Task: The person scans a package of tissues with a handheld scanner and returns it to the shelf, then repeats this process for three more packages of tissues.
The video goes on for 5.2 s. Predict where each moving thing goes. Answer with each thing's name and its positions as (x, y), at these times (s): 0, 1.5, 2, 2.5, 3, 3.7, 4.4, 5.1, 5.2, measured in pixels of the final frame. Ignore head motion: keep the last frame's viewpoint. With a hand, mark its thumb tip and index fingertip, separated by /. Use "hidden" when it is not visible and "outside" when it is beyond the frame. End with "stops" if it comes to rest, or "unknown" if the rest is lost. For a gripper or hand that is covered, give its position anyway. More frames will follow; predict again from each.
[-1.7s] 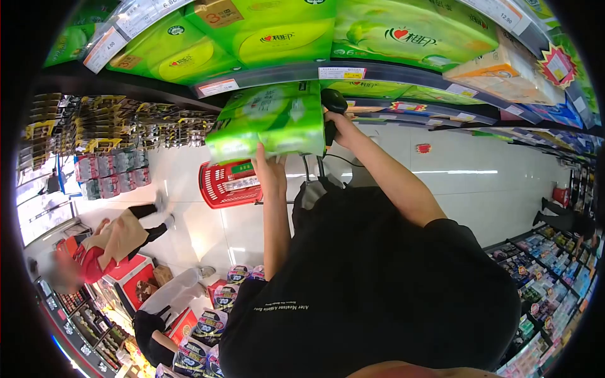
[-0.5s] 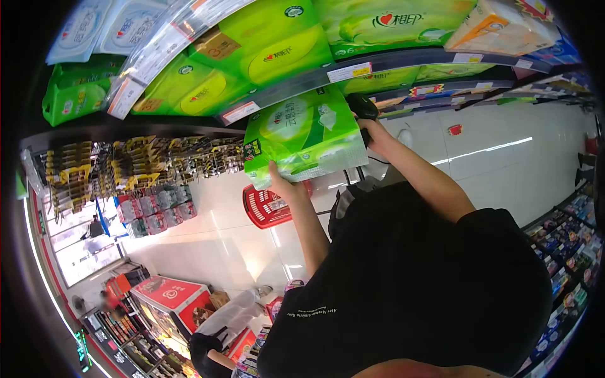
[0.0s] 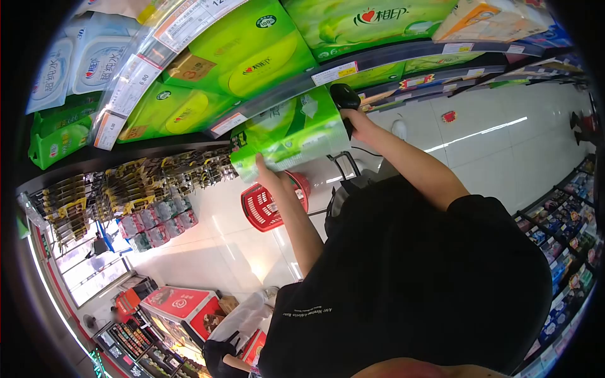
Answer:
black handheld barcode scanner: (346, 100) (407, 120) (431, 117) (454, 95) (437, 98) (457, 113) (473, 131) (436, 107) (437, 101)
green tissue pack with white oval label: (287, 134) (282, 111) stops
green tissue pack with yellow-green swirl: (372, 76) (372, 76) (372, 76) (359, 82) (359, 103) (378, 133) (389, 150) (372, 109) (374, 106)
left hand: (259, 154)/(252, 152) (272, 107)/(279, 109) (356, 65)/(364, 71) (364, 85)/(373, 95) (373, 115)/(371, 109) (381, 157)/(382, 146) (391, 182)/(384, 169) (382, 127)/(372, 119) (385, 124)/(373, 116)
right hand: (339, 116)/(334, 110) (398, 128)/(393, 118) (425, 126)/(418, 116) (450, 105)/(441, 94) (438, 109)/(421, 97) (462, 132)/(457, 121) (482, 149)/(469, 132) (441, 121)/(422, 111) (439, 115)/(424, 107)

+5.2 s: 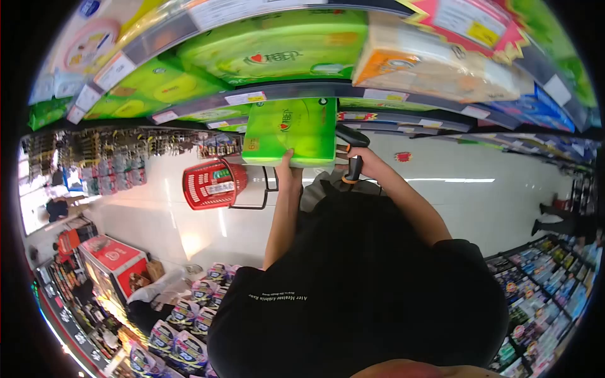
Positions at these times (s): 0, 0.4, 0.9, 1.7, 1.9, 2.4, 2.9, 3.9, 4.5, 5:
black handheld barcode scanner: (354, 143) (355, 130) (354, 129) (415, 134) (446, 131) (441, 121) (445, 123) (447, 140) (371, 178) (353, 234)
green tissue pack with yellow-green swirl: (289, 131) (298, 125) (298, 115) (297, 108) (297, 107) stops
green six-pack of tissues: (386, 106) (386, 106) (386, 106) (386, 106) (386, 106) (386, 106) (382, 110) (378, 150) (314, 194) (297, 207)
left hand: (290, 151)/(288, 140) (292, 139)/(288, 134) (282, 122)/(290, 131) (277, 100)/(284, 105) (278, 100)/(288, 104) (369, 94)/(376, 118) (366, 111)/(368, 125) (371, 165)/(367, 158) (296, 208)/(305, 196) (275, 231)/(285, 217)
right hand: (349, 157)/(339, 144) (348, 141)/(341, 125) (346, 141)/(341, 121) (405, 143)/(404, 132) (435, 136)/(437, 128) (445, 110)/(447, 105) (437, 126)/(436, 119) (443, 150)/(440, 131) (373, 196)/(366, 181) (348, 243)/(342, 225)

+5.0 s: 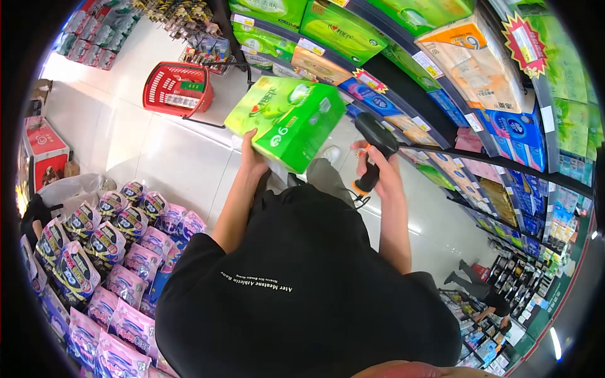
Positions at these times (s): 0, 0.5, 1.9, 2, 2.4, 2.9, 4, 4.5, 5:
black handheld barcode scanner: (375, 142) (365, 145) (437, 148) (442, 138) (444, 133) (441, 124) (440, 134) (415, 119) (341, 82)
green six-pack of tissues: (285, 122) (280, 115) (409, 105) (410, 100) (416, 93) (420, 91) (408, 80) stops
left hand: (255, 129)/(270, 124) (247, 128)/(264, 119) (402, 119)/(394, 112) (406, 114)/(396, 110) (409, 91)/(403, 96) (403, 66)/(403, 73) (300, 141)/(296, 143) (262, 127)/(262, 128) outside
right hand: (371, 147)/(363, 132) (380, 140)/(344, 136) (433, 142)/(430, 140) (439, 132)/(435, 131) (452, 113)/(441, 118) (449, 108)/(444, 110) (440, 123)/(440, 123) (403, 123)/(410, 121) (335, 95)/(341, 83)

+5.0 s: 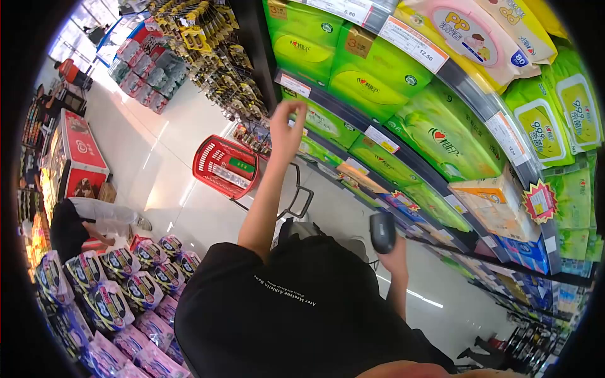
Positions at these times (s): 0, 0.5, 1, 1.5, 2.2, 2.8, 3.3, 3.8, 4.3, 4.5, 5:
black handheld barcode scanner: (382, 232) (350, 231) (343, 165) (342, 152) (350, 199) (341, 309) (328, 315) (309, 200) (324, 123) (327, 124) (324, 118)
green three-pack of tissues: (302, 42) (310, 43) (298, 39) (277, 85) (255, 150) (256, 199) (241, 232) (253, 161) (270, 98) stops
left hand: (303, 108)/(303, 108) (299, 6)/(308, 22) (282, 35)/(289, 50) (247, 112)/(254, 99) (215, 188)/(232, 168) (221, 238)/(245, 211) (209, 261)/(231, 245) (216, 193)/(235, 177) (238, 141)/(252, 127) (240, 138)/(251, 130) (243, 144)/(251, 135)
right hand: (375, 245)/(382, 232) (346, 242)/(351, 228) (328, 189)/(350, 153) (323, 174)/(336, 154) (330, 216)/(337, 194) (323, 331)/(325, 321) (310, 333)/(314, 323) (291, 219)/(301, 180) (304, 137)/(317, 111) (310, 140)/(319, 113) (314, 140)/(316, 112)

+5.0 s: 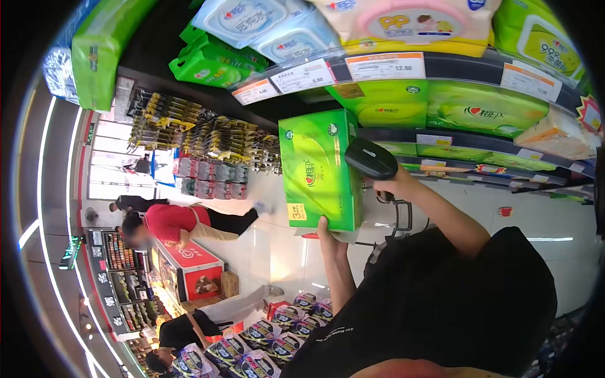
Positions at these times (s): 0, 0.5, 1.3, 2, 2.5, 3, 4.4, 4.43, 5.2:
black handheld barcode scanner: (372, 161) (370, 150) (424, 179) (444, 171) (462, 160) (458, 157) (455, 168) (454, 169) (433, 221)
green three-pack of tissues: (320, 171) (309, 161) (302, 110) (318, 113) stops
green three-pack of tissues: (381, 104) (381, 104) (381, 104) (381, 104) (366, 102) (360, 107) (369, 157) (370, 156) (389, 212)
left hand: (322, 217)/(326, 201) (302, 211)/(306, 194) (274, 116)/(285, 114) (375, 75)/(388, 93) (365, 93)/(383, 112) (357, 102)/(386, 125) (333, 172)/(344, 165) (338, 173)/(348, 166) (348, 225)/(364, 209)
right hand: (374, 186)/(363, 159) (374, 175)/(359, 146) (422, 203)/(410, 176) (442, 194)/(430, 171) (460, 186)/(447, 162) (461, 181)/(445, 158) (458, 187)/(435, 162) (455, 188)/(434, 165) (416, 245)/(430, 210)

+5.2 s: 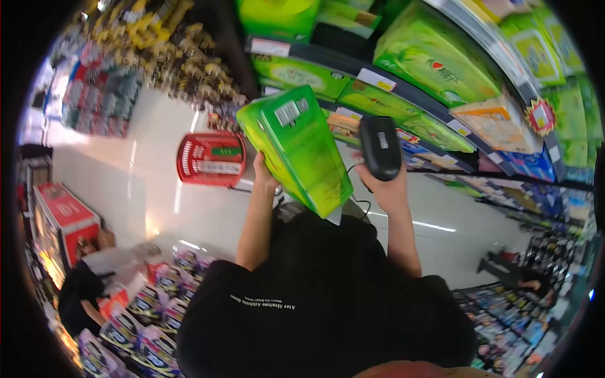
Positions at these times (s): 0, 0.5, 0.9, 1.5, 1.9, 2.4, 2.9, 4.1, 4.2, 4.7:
black handheld barcode scanner: (380, 148) (301, 219) (305, 197) (385, 139) (397, 112) (405, 110) (404, 80) (450, 129) (458, 137) (470, 164)
green three-pack of tissues: (297, 151) (272, 180) (264, 186) (342, 104) (352, 78) (369, 60) (412, 18) (484, 47) stops
green six-pack of tissues: (440, 64) (440, 64) (440, 64) (440, 64) (440, 64) (440, 64) (440, 64) (440, 72) (441, 73) (428, 100)
left hand: (257, 151)/(278, 136) (233, 183)/(253, 169) (229, 192)/(246, 180) (310, 131)/(297, 79) (322, 100)/(310, 64) (307, 27)/(312, 49) (398, 54)/(370, 4) (443, 70)/(442, 52) (433, 71)/(430, 60) (385, 81)/(382, 78)
right hand: (357, 173)/(376, 136) (302, 259)/(291, 215) (294, 226)/(297, 204) (359, 155)/(370, 128) (379, 127)/(383, 103) (392, 128)/(391, 115) (397, 107)/(393, 86) (438, 139)/(443, 115) (445, 143)/(453, 117) (469, 174)/(462, 141)

